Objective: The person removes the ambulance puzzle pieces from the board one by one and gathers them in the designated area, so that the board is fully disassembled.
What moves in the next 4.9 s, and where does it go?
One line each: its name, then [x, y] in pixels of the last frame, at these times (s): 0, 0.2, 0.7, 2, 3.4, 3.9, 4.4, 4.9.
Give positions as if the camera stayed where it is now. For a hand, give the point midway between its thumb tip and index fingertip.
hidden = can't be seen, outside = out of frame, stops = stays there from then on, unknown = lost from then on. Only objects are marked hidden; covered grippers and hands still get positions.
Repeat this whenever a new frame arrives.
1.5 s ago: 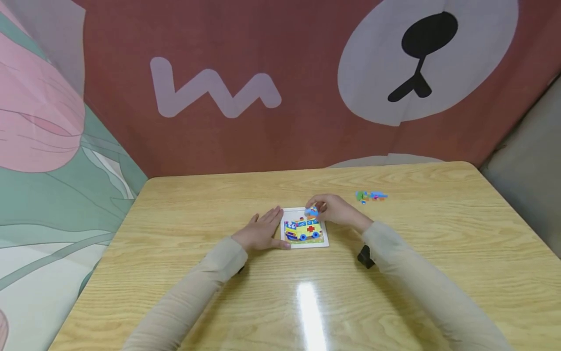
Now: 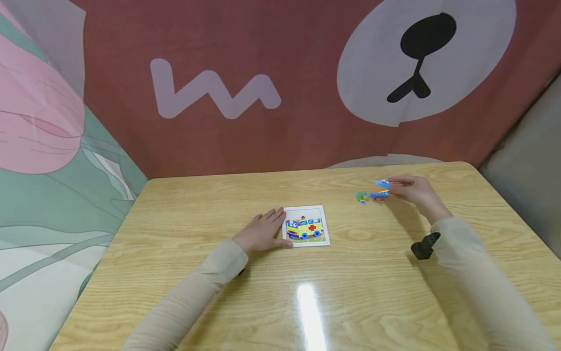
blue and orange corner puzzle piece: [383, 185] [388, 187] [395, 193] [393, 196] hidden [393, 198] stops
right hand: [390, 182] [396, 184] [404, 189] [400, 195] [380, 185] [335, 202] [309, 215] [297, 219]

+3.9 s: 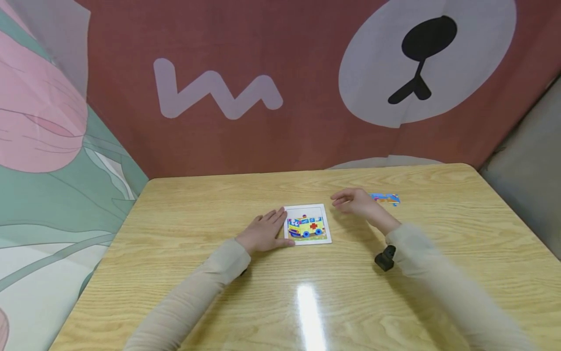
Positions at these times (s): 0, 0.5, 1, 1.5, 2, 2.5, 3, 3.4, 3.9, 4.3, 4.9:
right hand: [336, 203] [311, 216] [299, 219] [294, 225] [294, 225] [294, 226] [294, 225] [295, 225] [296, 219] stops

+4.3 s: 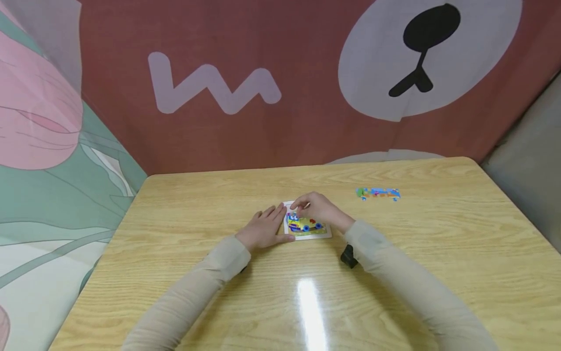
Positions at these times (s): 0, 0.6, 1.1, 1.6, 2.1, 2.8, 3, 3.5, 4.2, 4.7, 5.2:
ambulance windshield puzzle piece: [294, 217] [294, 217] [294, 217] [293, 214] [315, 204] [358, 194] [364, 194] [367, 201] stops
right hand: [295, 213] [297, 215] [298, 215] [298, 211] [322, 200] [365, 190] [372, 190] [375, 198] stops

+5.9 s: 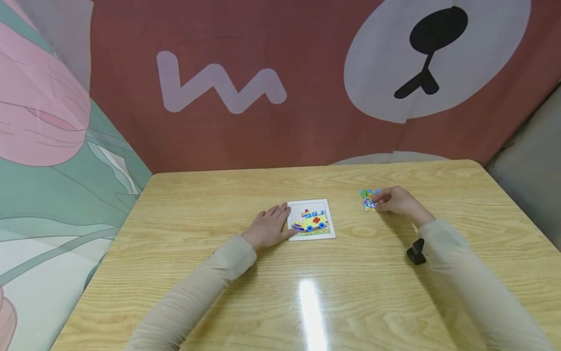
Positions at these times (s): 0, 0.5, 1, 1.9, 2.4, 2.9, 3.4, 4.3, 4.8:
right hand: [376, 206] [353, 199] [319, 211] [309, 219] [309, 219] [309, 219] [309, 220] [310, 212] [316, 207]

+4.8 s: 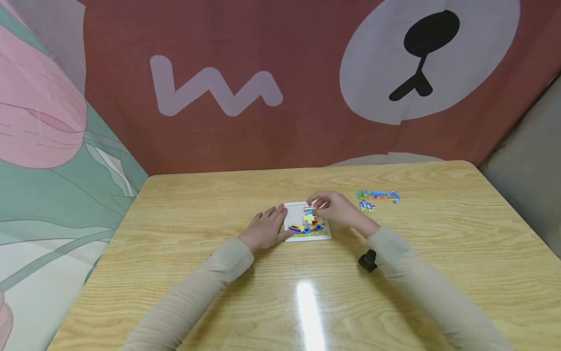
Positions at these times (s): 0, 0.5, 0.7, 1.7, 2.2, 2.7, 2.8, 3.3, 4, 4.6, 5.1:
ambulance siren and window puzzle piece: [309, 214] [324, 209] [332, 206] [376, 199] [382, 202] stops
right hand: [313, 208] [328, 201] [335, 198] [383, 192] [388, 196] [389, 199] stops

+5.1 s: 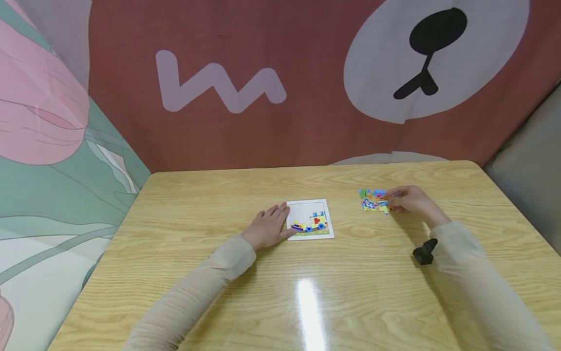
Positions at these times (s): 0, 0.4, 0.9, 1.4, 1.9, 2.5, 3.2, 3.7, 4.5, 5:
red cross puzzle piece: [318, 218] [318, 218] [318, 218] [318, 218] [318, 219] [318, 218] [319, 217] [332, 205] [377, 195] [391, 197]
right hand: [389, 199] [367, 198] [334, 210] [323, 217] [322, 220] [322, 219] [323, 214] [339, 203] [384, 190] [401, 192]

